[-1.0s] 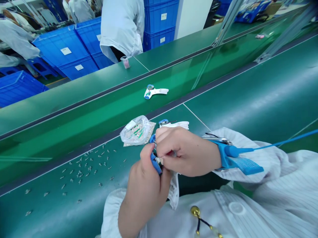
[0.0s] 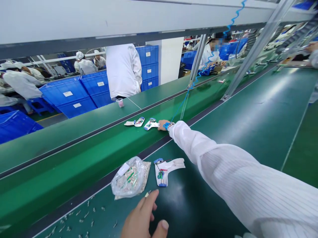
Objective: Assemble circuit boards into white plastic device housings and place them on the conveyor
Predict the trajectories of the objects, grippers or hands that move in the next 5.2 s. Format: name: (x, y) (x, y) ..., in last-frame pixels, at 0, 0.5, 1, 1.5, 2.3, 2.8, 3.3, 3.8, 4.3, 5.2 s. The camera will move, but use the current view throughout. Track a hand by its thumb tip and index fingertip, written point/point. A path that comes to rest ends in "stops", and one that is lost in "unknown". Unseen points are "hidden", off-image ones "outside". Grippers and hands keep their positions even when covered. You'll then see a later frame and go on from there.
white plastic housing with circuit board: (152, 124) (166, 201) outside (158, 224) (152, 224) (142, 202) (137, 226) outside outside outside
right hand: (157, 128)/(158, 125) (175, 179)/(165, 177) (185, 196)/(177, 205) (157, 187)/(155, 188) (146, 190)/(153, 201) (150, 182)/(154, 197) (144, 192)/(154, 212) (152, 219)/(169, 237) (157, 219)/(176, 235) (163, 210)/(185, 221)

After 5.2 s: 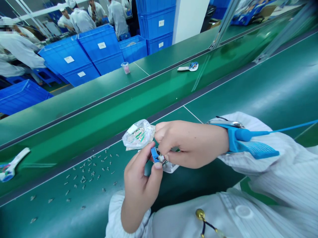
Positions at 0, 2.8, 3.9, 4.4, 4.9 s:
white plastic housing with circuit board: (167, 163) (207, 69) stops
white plastic housing with circuit board: (178, 124) (178, 124) (168, 132) (179, 163) (176, 151)
left hand: (159, 158)/(157, 143) (180, 173)/(183, 164) (183, 158)/(184, 163) (170, 144)/(172, 146) (156, 145)/(159, 141)

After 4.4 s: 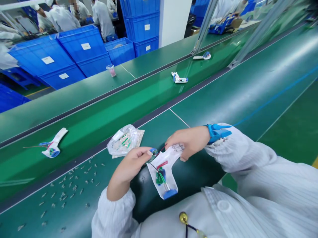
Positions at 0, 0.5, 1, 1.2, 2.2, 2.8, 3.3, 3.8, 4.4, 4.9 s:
white plastic housing with circuit board: (164, 169) (157, 159) (152, 154) (151, 153) (143, 156) (150, 170) (150, 168) (155, 172) (160, 79) (160, 79)
white plastic housing with circuit board: (54, 144) (54, 144) (54, 144) (54, 144) (54, 144) (54, 144) (54, 144) (54, 144) (54, 144) (116, 107)
left hand: (154, 150)/(158, 151) (138, 154)/(143, 148) (142, 158)/(137, 150) (145, 158)/(140, 151) (137, 154)/(133, 142) (137, 163)/(135, 145) (154, 172)/(141, 142) (159, 177)/(155, 157) (176, 194)/(177, 180) (169, 187)/(170, 175)
right hand: (182, 160)/(172, 157) (158, 148)/(151, 143) (153, 146)/(153, 152) (150, 144)/(155, 152) (144, 145)/(149, 156) (148, 156)/(154, 170) (151, 161)/(168, 169) (161, 168)/(177, 173) (152, 97)/(153, 95) (122, 117)/(123, 115)

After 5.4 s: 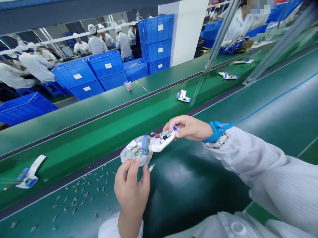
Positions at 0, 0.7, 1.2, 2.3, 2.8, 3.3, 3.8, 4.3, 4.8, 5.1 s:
white plastic housing with circuit board: hidden (175, 188) (164, 196) (162, 206) (163, 215) hidden hidden hidden (162, 187) (162, 190)
left hand: (142, 167)/(141, 161) (155, 185)/(153, 171) (158, 182)/(154, 180) (139, 183)/(149, 171) (143, 185)/(150, 177) (146, 181)/(149, 180) (152, 187)/(150, 178) (152, 189)/(152, 173) (164, 196)/(154, 171) (167, 198)/(153, 171)
right hand: (170, 134)/(169, 132) (178, 169)/(169, 165) (151, 177)/(156, 179) (161, 171)/(148, 158) (166, 186)/(162, 188) (162, 181)/(167, 187) (161, 186)/(167, 194) (162, 180)/(168, 195) (162, 181)/(169, 196) (164, 180)/(163, 191)

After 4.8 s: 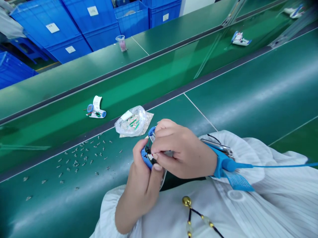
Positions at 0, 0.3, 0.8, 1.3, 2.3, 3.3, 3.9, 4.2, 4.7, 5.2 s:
white plastic housing with circuit board: hidden hidden hidden (156, 159) (248, 20) stops
white plastic housing with circuit board: (96, 109) (96, 109) (96, 109) (96, 109) (126, 96) (171, 139) (160, 155) (161, 157) (151, 164) (148, 173)
left hand: (157, 161)/(148, 139) (160, 163)/(148, 140) (161, 164)/(155, 143) (167, 168)/(160, 148) (171, 176)/(174, 159) (146, 156)/(152, 135) (163, 159)/(145, 135) (155, 151)/(141, 136) (147, 164)/(142, 147) (150, 165)/(142, 155)
right hand: (156, 149)/(162, 161) (158, 148)/(156, 157) (160, 151)/(163, 162) (163, 154)/(172, 167) (129, 101)/(129, 98) (180, 111)/(175, 114) (158, 115)/(155, 121) (157, 121)/(154, 128) (155, 135)/(152, 134) (146, 155)/(152, 159)

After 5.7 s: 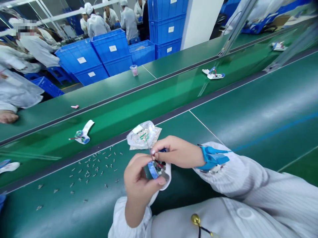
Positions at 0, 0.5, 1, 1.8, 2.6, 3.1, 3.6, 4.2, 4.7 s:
white plastic housing with circuit board: (161, 173) (161, 163) (162, 172) (166, 186) (171, 188) (171, 182) (176, 176) (182, 87) (182, 87)
white plastic housing with circuit board: (84, 134) (84, 134) (84, 134) (84, 134) (84, 134) (84, 134) (84, 134) (84, 134) (142, 105)
left hand: (167, 180)/(156, 160) (153, 155)/(152, 152) (148, 155)/(147, 153) (147, 161)/(153, 151) (159, 173)/(158, 150) (164, 173)/(158, 148) (172, 172)/(164, 150) (175, 175)/(172, 154) (170, 173)/(172, 159)
right hand: (153, 157)/(156, 164) (158, 146)/(159, 156) (156, 155)/(162, 167) (161, 159)/(173, 169) (168, 164)/(181, 170) (168, 164)/(184, 170) (173, 165)/(185, 174) (155, 105)/(156, 104) (145, 116)/(147, 114)

